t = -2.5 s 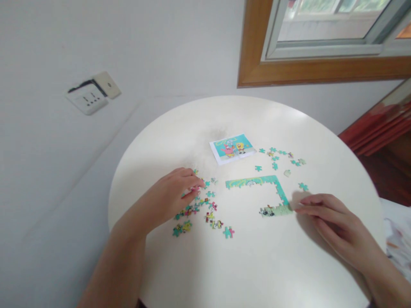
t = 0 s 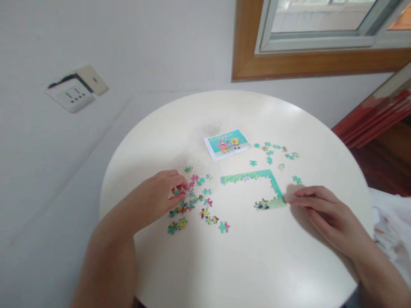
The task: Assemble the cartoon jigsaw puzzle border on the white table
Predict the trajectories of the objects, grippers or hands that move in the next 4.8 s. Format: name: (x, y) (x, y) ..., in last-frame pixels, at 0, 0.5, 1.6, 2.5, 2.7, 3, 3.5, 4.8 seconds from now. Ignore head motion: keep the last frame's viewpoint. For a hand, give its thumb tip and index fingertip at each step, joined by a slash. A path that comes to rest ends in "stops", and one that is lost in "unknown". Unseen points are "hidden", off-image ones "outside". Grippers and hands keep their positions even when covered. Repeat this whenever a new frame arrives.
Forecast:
pale green and white edge puzzle piece: (208, 177) (208, 177) (208, 177) (208, 177) (208, 177) (208, 177) (208, 177) (230, 203)
left hand: (184, 194)/(186, 194) (188, 191)/(188, 192) (190, 189)/(191, 192) (190, 187)/(190, 190) (173, 176)/(177, 177) (175, 183)/(179, 182) (184, 181)/(190, 179) (227, 204)/(230, 204)

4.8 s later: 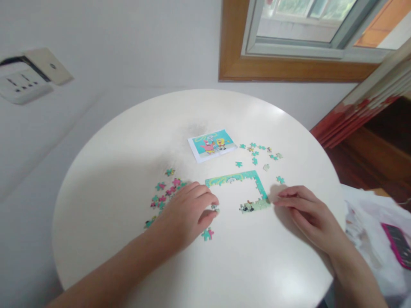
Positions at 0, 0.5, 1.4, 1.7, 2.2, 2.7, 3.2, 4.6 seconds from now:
pale green and white edge puzzle piece: (215, 208) (235, 208) (238, 207) (238, 207) (238, 207) (237, 207) (237, 207) (242, 206)
left hand: (212, 210)/(215, 209) (232, 212)/(237, 207) (230, 211)/(235, 204) (231, 210)/(234, 205) (232, 209)/(235, 204) (233, 210)/(234, 203) (232, 211)/(233, 204) (240, 211)/(240, 208)
right hand: (290, 209)/(276, 206) (291, 210)/(275, 207) (270, 227)/(254, 210) (262, 233)/(248, 210) (260, 232)/(247, 211) (261, 231)/(246, 212) stops

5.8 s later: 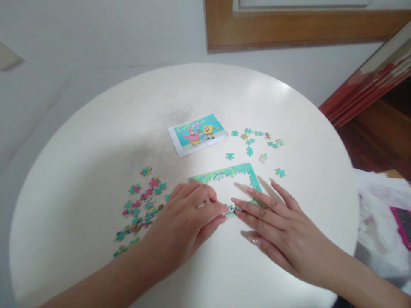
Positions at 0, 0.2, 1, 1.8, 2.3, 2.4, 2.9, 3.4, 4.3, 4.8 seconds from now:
left hand: (220, 214)/(225, 215) (221, 214)/(226, 215) (220, 213)/(226, 212) (220, 212)/(226, 213) (197, 197)/(215, 199) (200, 202)/(220, 206) (205, 209)/(229, 208) (206, 207)/(227, 207) (201, 207)/(221, 216) (201, 207)/(222, 214)
right hand: (256, 236)/(236, 215) (255, 236)/(236, 215) (253, 241)/(234, 221) (274, 226)/(257, 210) (290, 210)/(268, 202) (288, 211)/(266, 205) (279, 213)/(260, 208) (290, 208)/(273, 200) (290, 206)/(270, 203) (289, 207)/(268, 207)

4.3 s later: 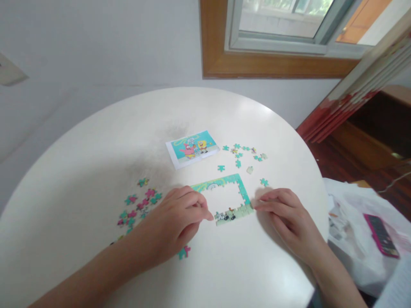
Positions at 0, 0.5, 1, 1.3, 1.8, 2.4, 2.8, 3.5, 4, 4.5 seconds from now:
left hand: (194, 216)/(212, 223) (195, 215)/(214, 222) (196, 215)/(215, 222) (198, 214)/(215, 218) (198, 213)/(214, 216) (197, 214)/(215, 219) (198, 222)/(215, 225) (180, 215)/(206, 214) (175, 214)/(200, 213) (150, 205)/(177, 206)

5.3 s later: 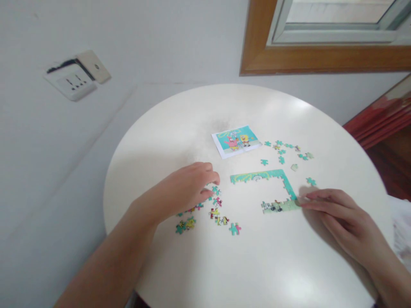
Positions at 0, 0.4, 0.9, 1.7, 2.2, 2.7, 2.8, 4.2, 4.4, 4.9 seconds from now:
teal puzzle piece: (216, 190) (216, 188) (241, 202) (250, 209) (250, 210) (228, 206) (228, 206) (217, 187) stops
left hand: (208, 190)/(213, 192) (213, 189)/(214, 191) (237, 198)/(244, 203) (243, 211)/(247, 211) (242, 210)/(247, 210) (220, 195)/(224, 201) (216, 192)/(220, 198) (214, 185)/(219, 184) (214, 181)/(218, 181) (181, 220)/(186, 214)

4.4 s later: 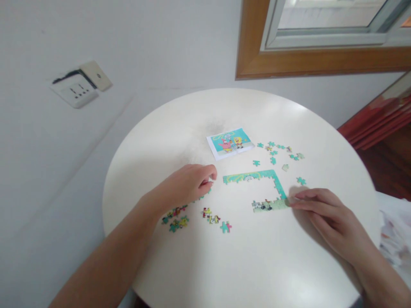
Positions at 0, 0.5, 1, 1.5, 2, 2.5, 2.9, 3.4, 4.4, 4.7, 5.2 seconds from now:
yellow and teal puzzle piece: (184, 222) (184, 222) (184, 222) (203, 214) stops
teal puzzle piece: (175, 226) (175, 226) (176, 227) (197, 215) (192, 212) stops
left hand: (207, 182)/(212, 182) (173, 219)/(180, 214) (179, 231)/(175, 223) (198, 219)/(198, 214) (188, 217)/(192, 211) (174, 186)/(183, 181) (180, 174)/(187, 172) (185, 177)/(195, 172) (181, 177)/(190, 176) (182, 184)/(194, 185) (190, 185)/(199, 186)
right hand: (309, 211)/(292, 206) (308, 210)/(292, 207) (307, 210)/(292, 207) (309, 211)/(293, 206) (310, 209)/(293, 203) (214, 212)/(203, 199) (208, 211)/(199, 198) (214, 205)/(205, 194) stops

